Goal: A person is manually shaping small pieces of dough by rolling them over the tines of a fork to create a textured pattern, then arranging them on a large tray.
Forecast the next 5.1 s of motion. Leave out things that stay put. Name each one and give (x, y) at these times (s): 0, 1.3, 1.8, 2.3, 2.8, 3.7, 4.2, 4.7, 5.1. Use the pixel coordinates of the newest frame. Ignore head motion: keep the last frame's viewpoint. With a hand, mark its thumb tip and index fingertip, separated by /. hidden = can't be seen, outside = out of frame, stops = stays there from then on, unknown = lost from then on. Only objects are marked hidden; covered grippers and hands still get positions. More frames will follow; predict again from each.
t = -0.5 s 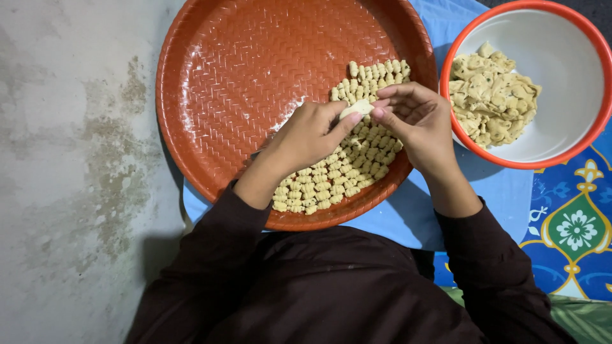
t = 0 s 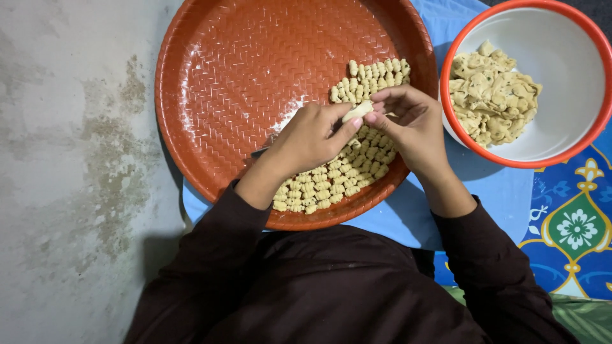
metal fork: (261, 151) (264, 152) (261, 150) (261, 158) (296, 143) (350, 120) (352, 121) stops
small dough piece: (358, 112) (365, 117) (361, 120) (360, 114) (362, 114) (368, 101) (371, 106) (375, 104) (379, 105)
left hand: (358, 121)/(346, 139) (354, 125)/(363, 111) (352, 119)/(346, 139) (352, 124)/(344, 139) (351, 125)/(355, 133) (343, 128)/(360, 121) (343, 129)/(360, 119) (341, 133)/(360, 126) (342, 132)/(360, 127)
right hand: (362, 115)/(374, 96) (364, 108)/(364, 108) (367, 104)/(364, 109) (367, 103)/(362, 104) (361, 112)/(362, 94) (362, 109)/(360, 107) (375, 102)/(366, 100) (377, 104)/(372, 96) (370, 100)/(373, 93)

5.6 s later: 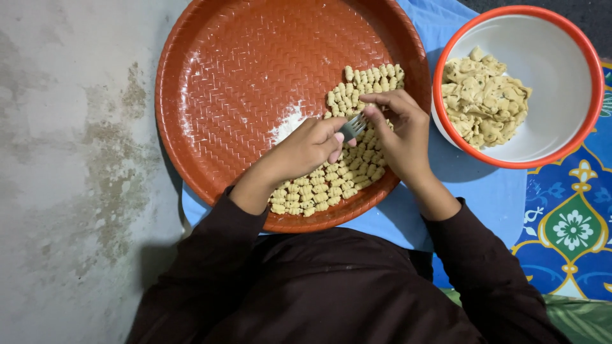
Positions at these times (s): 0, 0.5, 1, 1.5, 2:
metal fork: (349, 130) (303, 83) (298, 82) (305, 87) (315, 91)
small dough piece: (369, 107) (348, 54) (339, 72) stops
left hand: (337, 136)/(355, 130) (301, 93)/(315, 90) (295, 91)/(311, 87) (300, 96)/(317, 91) (307, 96)/(320, 95)
right hand: (362, 108)/(361, 97) (345, 57)/(350, 37) (342, 69)/(335, 64) (371, 51)/(363, 39) (506, 66)/(477, 49)

